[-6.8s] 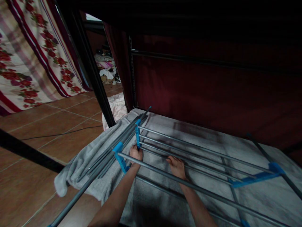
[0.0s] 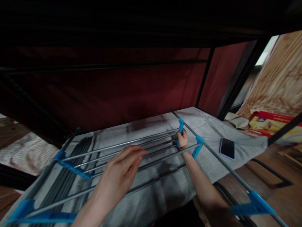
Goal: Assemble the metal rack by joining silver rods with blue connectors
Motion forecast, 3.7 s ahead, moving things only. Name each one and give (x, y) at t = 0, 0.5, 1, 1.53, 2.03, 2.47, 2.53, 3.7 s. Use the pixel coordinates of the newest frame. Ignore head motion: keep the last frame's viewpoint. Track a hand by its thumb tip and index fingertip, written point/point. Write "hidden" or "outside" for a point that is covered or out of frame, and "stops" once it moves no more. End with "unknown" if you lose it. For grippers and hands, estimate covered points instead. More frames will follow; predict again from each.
metal rack frame with blue connectors: (143, 163) (146, 161) (147, 161) (147, 161) (147, 160) (140, 164) (141, 164) (134, 172)
left hand: (141, 159)/(148, 154) (151, 141)/(153, 132) (150, 135)/(153, 133) stops

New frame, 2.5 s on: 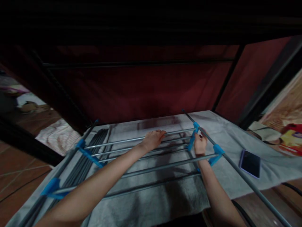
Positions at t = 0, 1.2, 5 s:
metal rack frame with blue connectors: (151, 164) (144, 171) (150, 166)
right hand: (197, 136)/(200, 132) (170, 135)/(174, 138) (197, 137)/(201, 129)

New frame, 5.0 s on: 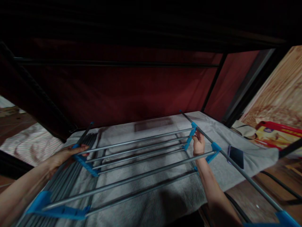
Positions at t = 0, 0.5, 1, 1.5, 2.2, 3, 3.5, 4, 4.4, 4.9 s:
metal rack frame with blue connectors: (149, 169) (149, 169) (148, 171) (149, 171) (145, 173) (145, 173) (146, 170) (147, 170) (148, 170) (147, 160)
right hand: (193, 136)/(195, 129) (192, 136)/(193, 130) (192, 136)/(195, 130) (189, 140)/(193, 138) (177, 128)/(180, 135) (177, 128)/(179, 136) (174, 138)/(174, 137) (196, 145)/(199, 140) (191, 139)/(192, 135) (187, 129)/(186, 129)

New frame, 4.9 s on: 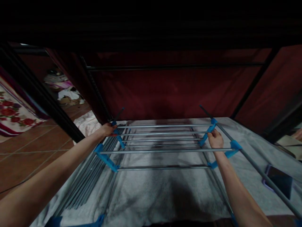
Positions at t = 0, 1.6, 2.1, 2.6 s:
metal rack frame with blue connectors: (164, 153) hidden hidden (163, 143)
right hand: (209, 132)/(208, 132) (185, 163)/(185, 154) (185, 178)/(181, 168) (187, 178)/(182, 169)

